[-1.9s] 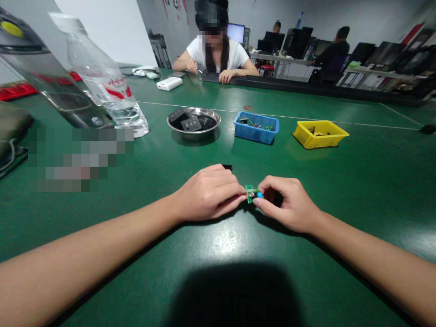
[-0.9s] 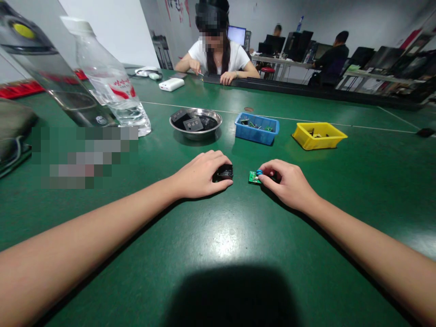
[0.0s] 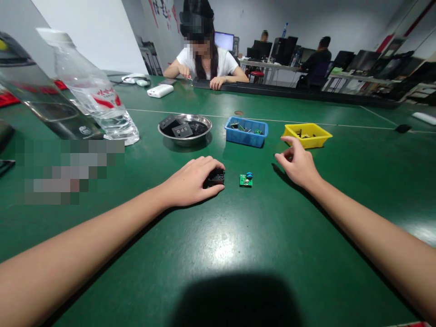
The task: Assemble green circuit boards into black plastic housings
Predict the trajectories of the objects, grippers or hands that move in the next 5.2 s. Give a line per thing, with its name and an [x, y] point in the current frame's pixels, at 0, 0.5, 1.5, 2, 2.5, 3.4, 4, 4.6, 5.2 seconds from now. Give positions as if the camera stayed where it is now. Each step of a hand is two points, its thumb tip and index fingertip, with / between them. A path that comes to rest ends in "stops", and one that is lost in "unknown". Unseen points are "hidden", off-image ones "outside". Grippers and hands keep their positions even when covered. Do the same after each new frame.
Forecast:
yellow plastic bin: [307, 135] [305, 136] [250, 154] [234, 164] [227, 168] [230, 168] [256, 144] [304, 136] [300, 138]
black plastic open frame: hidden hidden hidden hidden hidden [226, 189] [241, 228] [239, 225] [235, 208]
left hand: [223, 186]/[222, 174] [223, 185]/[222, 171] [235, 199]/[244, 171] [226, 185]/[234, 174] [229, 181]/[229, 179] [226, 172]/[227, 178] [235, 219]/[244, 225] [247, 212]/[246, 214] [230, 203]/[243, 208]
right hand: [276, 156]/[278, 141] [297, 151]/[303, 147] [258, 192]/[263, 199] [253, 196]/[260, 202] [251, 197]/[254, 202] [250, 200]/[253, 204] [268, 177]/[273, 181] [296, 147]/[304, 144] [251, 201]/[250, 199]

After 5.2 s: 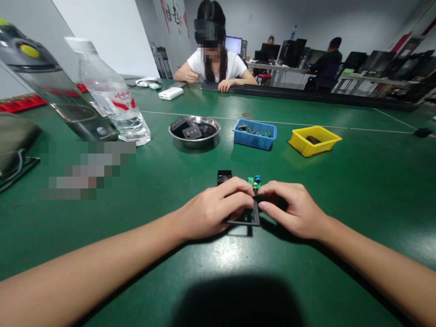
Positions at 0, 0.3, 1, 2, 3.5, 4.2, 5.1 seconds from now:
black plastic open frame: [244, 211] [236, 216] [241, 219] [250, 211] [240, 205] [245, 194] [249, 194]
black plastic cover plate: [258, 198] [261, 196] [266, 207] [278, 178] [282, 169] [268, 198] [263, 196]
left hand: [239, 206]/[252, 211] [242, 199]/[250, 203] [243, 210]/[246, 211] [254, 209]/[249, 217] [244, 205]/[240, 187] [257, 197]/[256, 209] [261, 202]/[256, 198]
right hand: [260, 205]/[259, 202] [264, 195]/[267, 199] [264, 203]/[270, 209] [277, 176]/[280, 181] [279, 169]/[284, 173] [270, 198]/[272, 204] [266, 202]/[260, 198]

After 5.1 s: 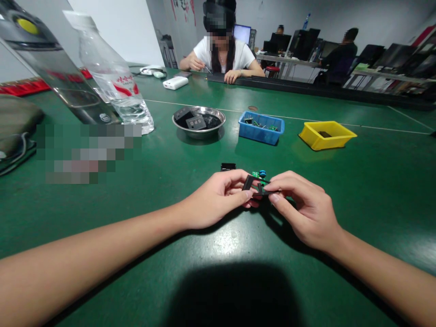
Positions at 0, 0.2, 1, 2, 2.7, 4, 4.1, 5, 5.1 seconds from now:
black plastic open frame: [253, 188] [253, 189] [255, 187] [256, 188] [281, 181] [267, 181] [266, 181] [265, 189] [265, 190]
black plastic cover plate: [267, 191] [265, 194] [263, 190] hidden [275, 229] [252, 191] [252, 193] [257, 195] [257, 195]
left hand: [265, 197]/[260, 193] [264, 199]/[259, 193] [258, 199]/[257, 186] [258, 191]/[249, 184] [269, 227]/[279, 206] [255, 199]/[260, 190] [255, 199]/[263, 195] [255, 197]/[256, 194] [255, 196]/[257, 194]
right hand: [271, 197]/[265, 193] [268, 196]/[265, 191] [268, 192]/[268, 188] [264, 219]/[263, 225] [286, 173]/[284, 169] [272, 193]/[266, 177] [270, 195]/[265, 178] [268, 200]/[259, 186] [267, 202]/[258, 187]

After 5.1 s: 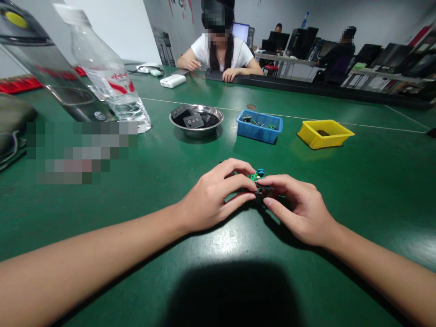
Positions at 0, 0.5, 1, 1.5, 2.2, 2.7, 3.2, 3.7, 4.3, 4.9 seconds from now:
left hand: [253, 195]/[255, 192] [257, 204]/[255, 194] [257, 203]/[255, 182] [254, 195]/[255, 179] [253, 197]/[251, 179] [257, 200]/[242, 186] [256, 203]/[245, 189] [258, 203]/[245, 185] [258, 199]/[243, 188] [251, 192]/[244, 197]
right hand: [266, 201]/[256, 186] [262, 202]/[256, 186] [265, 190]/[264, 177] [264, 192]/[269, 179] [263, 195]/[261, 178] [259, 207]/[262, 193] [262, 202]/[258, 176] [262, 202]/[255, 181] [258, 210]/[256, 189] [259, 197]/[257, 178]

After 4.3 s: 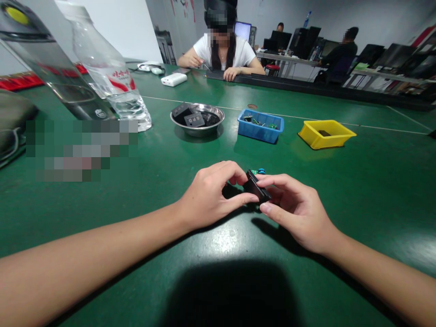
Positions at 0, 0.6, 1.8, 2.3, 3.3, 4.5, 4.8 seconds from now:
left hand: [258, 199]/[243, 187] [252, 192]/[244, 197] [250, 186]/[247, 184] [251, 192]/[249, 191] [256, 201]/[250, 190] [255, 196]/[243, 205] [256, 195]/[246, 203]
right hand: [258, 210]/[256, 188] [260, 196]/[257, 178] [262, 188]/[264, 177] [265, 188]/[265, 175] [260, 198]/[267, 170] [266, 192]/[273, 176] [262, 190]/[261, 177]

